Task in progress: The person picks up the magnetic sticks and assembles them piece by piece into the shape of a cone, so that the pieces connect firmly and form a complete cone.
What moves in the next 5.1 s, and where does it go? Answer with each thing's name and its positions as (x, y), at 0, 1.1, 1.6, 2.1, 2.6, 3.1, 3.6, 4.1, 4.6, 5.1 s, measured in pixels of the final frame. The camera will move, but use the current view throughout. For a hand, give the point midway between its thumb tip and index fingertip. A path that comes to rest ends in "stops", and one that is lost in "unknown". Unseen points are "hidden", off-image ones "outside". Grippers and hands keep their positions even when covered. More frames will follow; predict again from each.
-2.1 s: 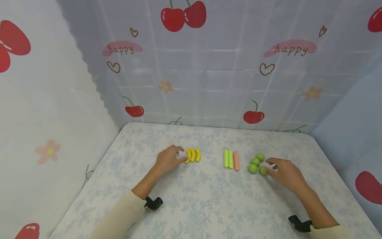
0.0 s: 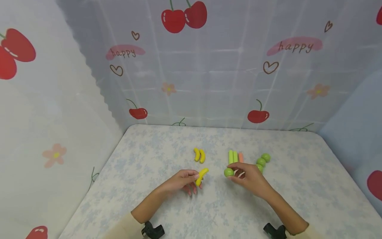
yellow curved magnetic stick: (201, 176) (204, 190) (202, 191) (202, 191) (202, 189) (202, 188) (202, 187) (201, 184) (202, 186) (201, 191)
yellow curved magnetic stick: (202, 156) (202, 156) (202, 156) (202, 156) (202, 156) (205, 156) (210, 157) (215, 164) (214, 166) (210, 169)
green magnetic ball: (229, 173) (211, 177) (206, 176) (205, 175) (205, 174) (204, 174) (203, 172) (201, 169) (202, 170) (200, 176)
left hand: (203, 178) (208, 184) (207, 184) (206, 184) (205, 183) (205, 182) (204, 180) stops
right hand: (230, 173) (213, 177) (209, 166) (206, 152) (204, 154) (207, 156) (211, 158) (214, 165) (213, 167) (211, 169)

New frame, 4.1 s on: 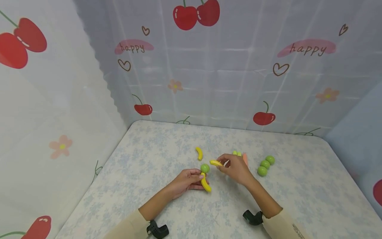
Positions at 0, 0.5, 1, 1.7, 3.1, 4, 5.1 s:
yellow curved magnetic stick: (204, 183) (204, 185) (203, 190) stops
yellow curved magnetic stick: (218, 164) (218, 166) (213, 169) (212, 170) (212, 169) stops
green magnetic ball: (205, 169) (206, 170) (203, 175) (202, 179) stops
green magnetic ball: (270, 160) (270, 160) (270, 160) (270, 160) (270, 160) (273, 152) (239, 151)
right hand: (218, 165) (217, 167) (214, 169) (224, 160) (272, 156) (273, 152) (239, 152)

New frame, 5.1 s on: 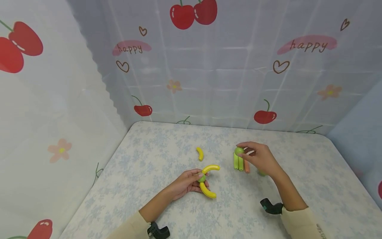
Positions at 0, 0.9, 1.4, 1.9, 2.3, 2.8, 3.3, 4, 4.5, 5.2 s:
yellow curved magnetic stick: (206, 191) (206, 193) (205, 190) (206, 192) (208, 195) (212, 200) stops
yellow curved magnetic stick: (211, 168) (210, 169) (210, 168) (210, 167) (209, 170) (207, 176) stops
green magnetic ball: (202, 178) (202, 179) (201, 178) (202, 178) (202, 181) (202, 189) stops
green magnetic ball: (239, 151) (220, 164) (224, 167) (222, 170) (221, 172) (219, 175) stops
right hand: (239, 151) (220, 164) (224, 166) (221, 169) (221, 172) (219, 174) (218, 173) (217, 174) (215, 160) (204, 152)

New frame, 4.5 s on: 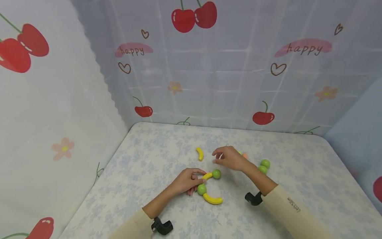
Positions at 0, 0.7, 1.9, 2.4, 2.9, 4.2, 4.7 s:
yellow curved magnetic stick: (213, 200) (213, 200) (213, 200) (213, 200) (213, 200) (213, 200) (220, 206)
yellow curved magnetic stick: (206, 177) (206, 177) (206, 177) (206, 177) (206, 177) (205, 177) (204, 188)
yellow curved magnetic stick: (201, 154) (201, 154) (208, 150) (214, 155) (222, 165) (228, 178) (225, 177)
green magnetic ball: (202, 189) (202, 189) (202, 189) (202, 189) (202, 189) (202, 189) (207, 200)
right hand: (214, 160) (203, 153) (208, 151) (214, 156) (222, 166) (228, 178) (225, 178)

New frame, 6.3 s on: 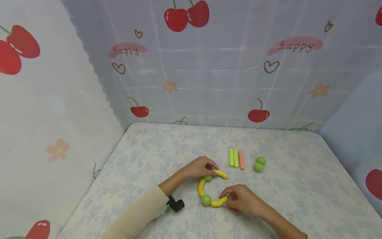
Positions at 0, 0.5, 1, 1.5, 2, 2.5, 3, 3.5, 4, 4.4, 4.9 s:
yellow curved magnetic stick: (220, 202) (229, 197) (231, 194) (231, 189) stops
yellow curved magnetic stick: (201, 187) (207, 198) (211, 202) (216, 205) stops
yellow curved magnetic stick: (220, 173) (211, 173) (208, 175) (207, 180) stops
green magnetic ball: (206, 200) (220, 204) (224, 205) (230, 203) stops
green magnetic ball: (208, 177) (204, 183) (204, 188) (205, 193) stops
green magnetic ball: (261, 161) (261, 161) (261, 161) (261, 161) (261, 161) (261, 161) (261, 161) (265, 162) (262, 154) (250, 158) (231, 168)
left hand: (220, 173) (213, 174) (212, 176) (211, 180) stops
right hand: (223, 201) (227, 192) (229, 188) (229, 185) (231, 180) (256, 154) (263, 160) (264, 161) (262, 154) (249, 158) (232, 169)

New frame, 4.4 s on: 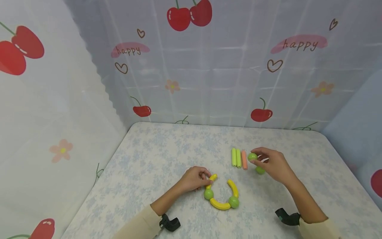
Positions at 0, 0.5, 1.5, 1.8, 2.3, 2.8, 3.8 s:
green magnetic ball: (252, 157) (234, 168) (220, 173) (220, 174) (220, 175) stops
right hand: (252, 158) (235, 169) (220, 173) (220, 174) (228, 176) (234, 187) (233, 184)

